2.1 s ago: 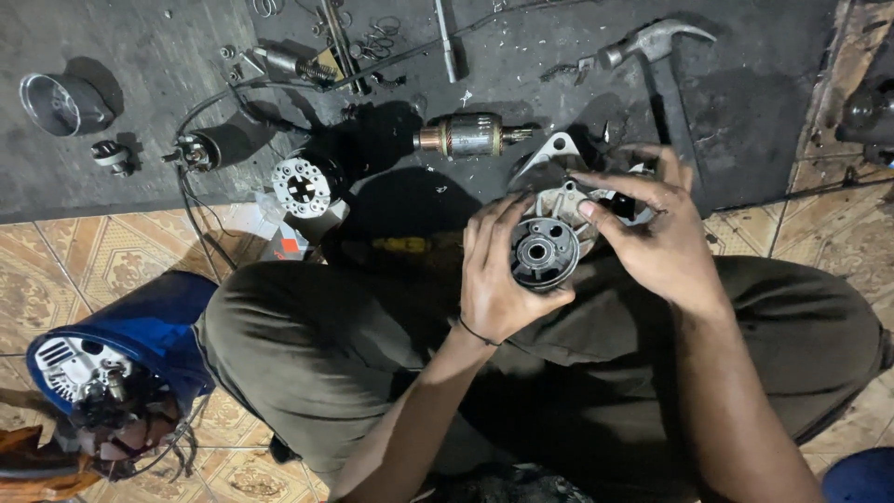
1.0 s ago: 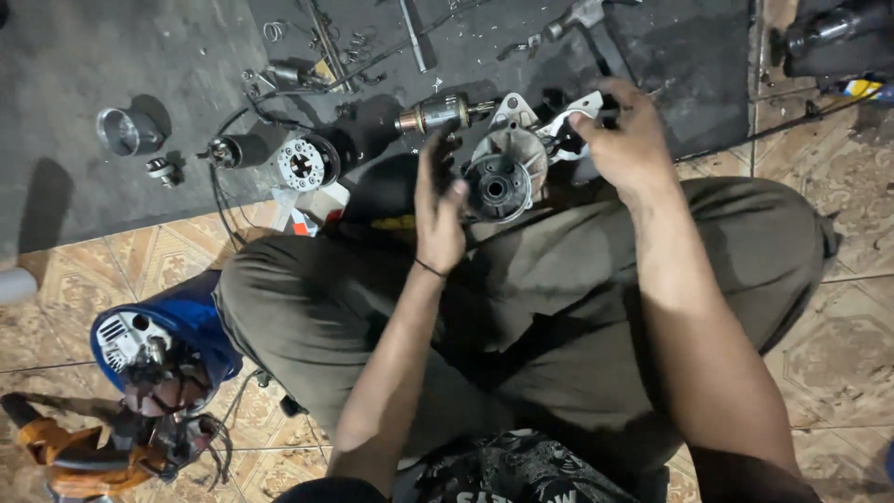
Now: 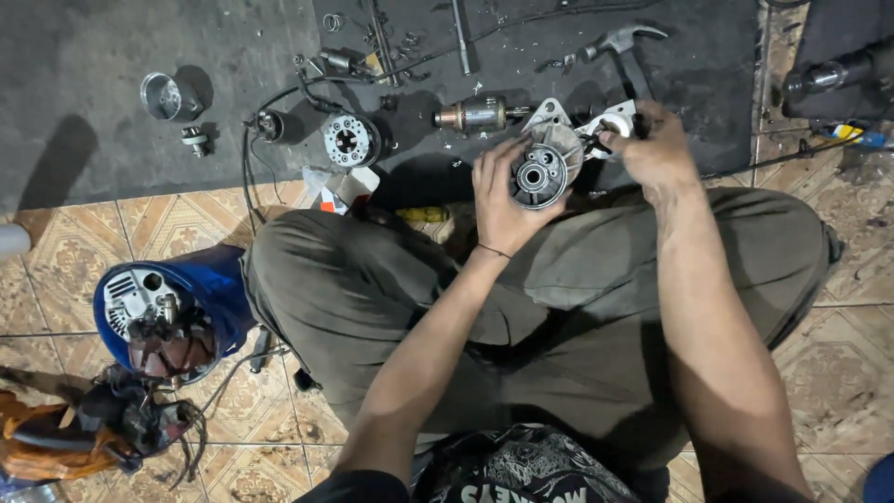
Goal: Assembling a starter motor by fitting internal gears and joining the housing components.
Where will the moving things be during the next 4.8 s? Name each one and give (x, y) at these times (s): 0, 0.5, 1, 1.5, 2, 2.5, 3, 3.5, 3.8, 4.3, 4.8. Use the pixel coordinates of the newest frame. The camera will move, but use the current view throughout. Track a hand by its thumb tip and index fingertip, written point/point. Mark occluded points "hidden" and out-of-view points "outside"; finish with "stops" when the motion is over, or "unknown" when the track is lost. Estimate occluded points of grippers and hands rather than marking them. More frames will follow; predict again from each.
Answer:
round metal gear cover with bearing: (539, 172) (542, 165) (546, 161) (546, 148) (544, 152) (545, 163) (545, 171) (546, 179) (546, 179) (546, 179) (535, 168)
left hand: (572, 192)/(531, 144) (569, 184)/(535, 137) (570, 182)/(535, 133) (580, 165)/(538, 127) (579, 173)/(536, 130) (577, 184)/(538, 136) (577, 198)/(538, 145) (508, 181)/(478, 135) (453, 167)/(456, 157) (468, 166)/(472, 160) (546, 190)/(492, 133)
right hand: (605, 135)/(626, 113) (606, 131)/(621, 114) (614, 129)/(624, 99) (603, 121)/(620, 94) (603, 128)/(622, 97) (605, 130)/(625, 103) (602, 126)/(630, 107) (574, 163)/(632, 89) (575, 152)/(632, 83) (606, 128)/(620, 97) unknown

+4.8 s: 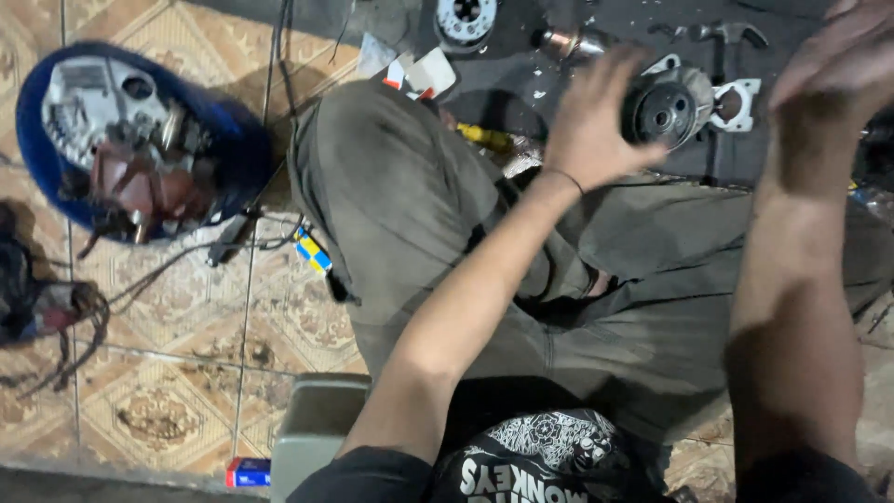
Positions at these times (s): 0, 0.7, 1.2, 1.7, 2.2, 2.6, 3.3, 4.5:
left hand: (655, 141)/(636, 54) (677, 155)/(666, 81) (683, 148)/(655, 81) (690, 140)/(658, 80) (690, 141)/(662, 79) (696, 136)/(667, 82) (701, 143)/(666, 83) (686, 145)/(656, 87)

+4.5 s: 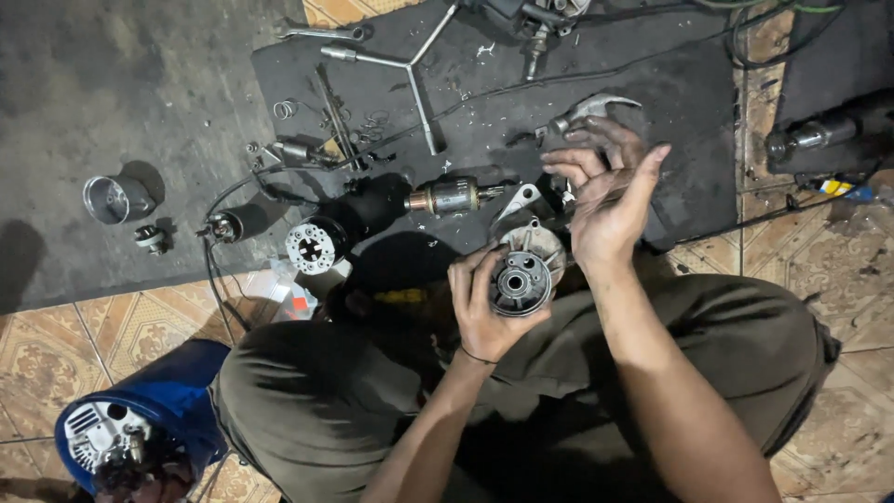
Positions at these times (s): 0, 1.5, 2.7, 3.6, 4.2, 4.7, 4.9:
round metal gear cover with bearing: (521, 277) (534, 274) (353, 399) (203, 336) (229, 324) (253, 325) (263, 317)
small black rubber piece: hidden hidden (697, 172) (368, 172) (568, 288) (625, 289) (628, 249)
left hand: (559, 297)/(505, 253) (555, 303)/(517, 256) (411, 416)/(319, 383) (247, 336)/(165, 329) (276, 323)/(191, 326) (295, 317)/(209, 324) (303, 312)/(218, 317)
right hand: (673, 156)/(595, 122) (601, 198)/(614, 153) (656, 165)/(676, 166) (369, 187)/(360, 170) (599, 307)/(585, 279) (643, 305)/(628, 267) (642, 262)/(641, 237)

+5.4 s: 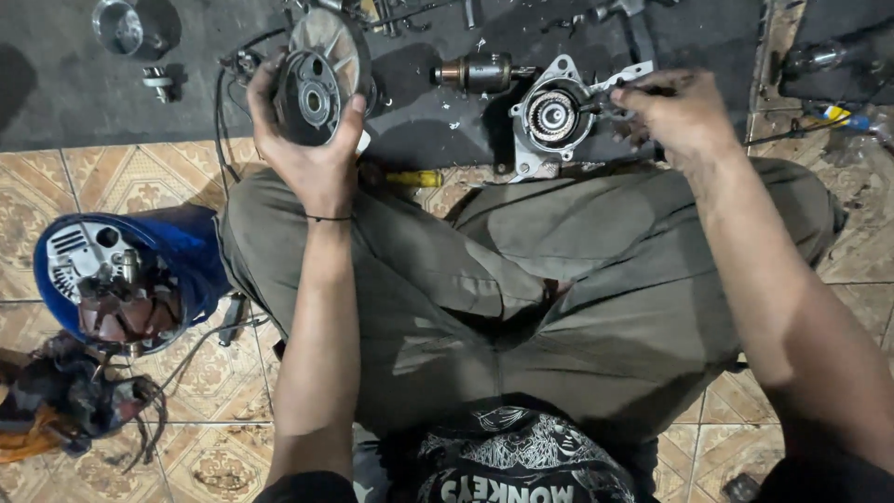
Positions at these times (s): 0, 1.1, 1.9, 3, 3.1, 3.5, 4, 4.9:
round metal gear cover with bearing: (320, 88) (314, 94) (312, 102) (318, 98) (316, 100) stops
left hand: (355, 104)/(280, 63) (357, 109)/(276, 69) (356, 113)/(275, 76) (361, 112)/(282, 72) (360, 112)/(281, 71) (360, 114)/(280, 77) (360, 113)/(279, 76) (365, 106)/(287, 84)
right hand: (618, 96)/(623, 94) (618, 104)/(614, 97) (617, 104)/(627, 103) (619, 101)/(653, 59) (612, 114)/(636, 84) (611, 111)/(616, 104) (613, 108)/(669, 53) (625, 109)/(628, 94)

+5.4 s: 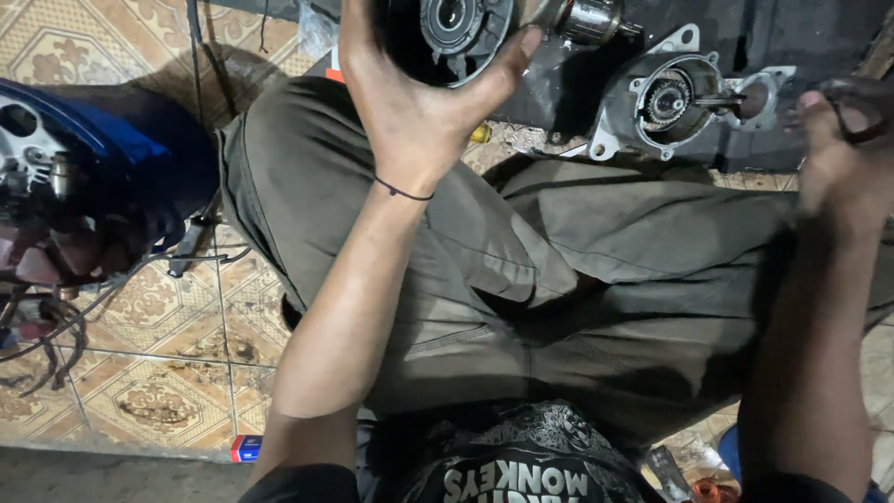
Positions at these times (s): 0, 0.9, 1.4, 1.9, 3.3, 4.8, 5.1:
round metal gear cover with bearing: (453, 20) (494, 13) (499, 19) (502, 23) (456, 38) (696, 154) (672, 147)
small black rubber piece: (796, 117) (726, 108) (713, 114) (709, 110) (712, 118) (732, 114) (728, 108)
left hand: (528, 38)/outside (521, 48)/outside (518, 48)/outside (510, 46)/outside (528, 48)/outside (632, 184)/(648, 87) (626, 178)/(619, 97)
right hand: (813, 104)/(841, 95) (743, 113)/(770, 107) (734, 118)/(754, 102) (727, 116)/(758, 102) (722, 134)/(750, 117) (713, 139)/(751, 102) (719, 138)/(731, 100)

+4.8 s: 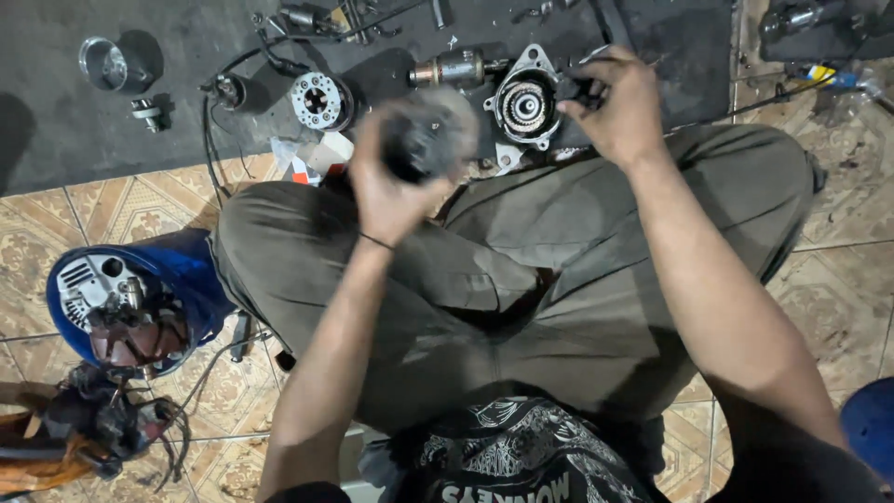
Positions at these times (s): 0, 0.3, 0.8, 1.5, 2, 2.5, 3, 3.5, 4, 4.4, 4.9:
round metal gear cover with bearing: (426, 137) (453, 137) (441, 118) (478, 133) (478, 133) (478, 133) (478, 133) (478, 133) (478, 133) (478, 133) hidden
silver starter drive housing: (531, 108) (527, 105) (532, 111) (541, 101) (548, 100) (542, 103) (515, 107) (513, 111) (512, 108) (517, 113) (521, 107)
left hand: (457, 172)/(407, 111) (476, 169)/(430, 122) (466, 136)/(412, 107) (571, 118)/(575, 79) (575, 107)/(580, 81) (572, 97)/(575, 81) (545, 86)/(538, 50) (547, 89)/(545, 66) (551, 87)/(548, 65) (564, 86)/(566, 73) (562, 105)/(576, 67)
right hand: (566, 113)/(572, 76) (575, 110)/(562, 81) (599, 78)/(607, 61) (574, 91)/(586, 71) (571, 88)/(590, 61) (566, 86)/(597, 57) (570, 86)/(587, 60) (565, 92)/(586, 59) (575, 84)/(589, 59) (573, 88)/(586, 57) (576, 87)/(594, 50)

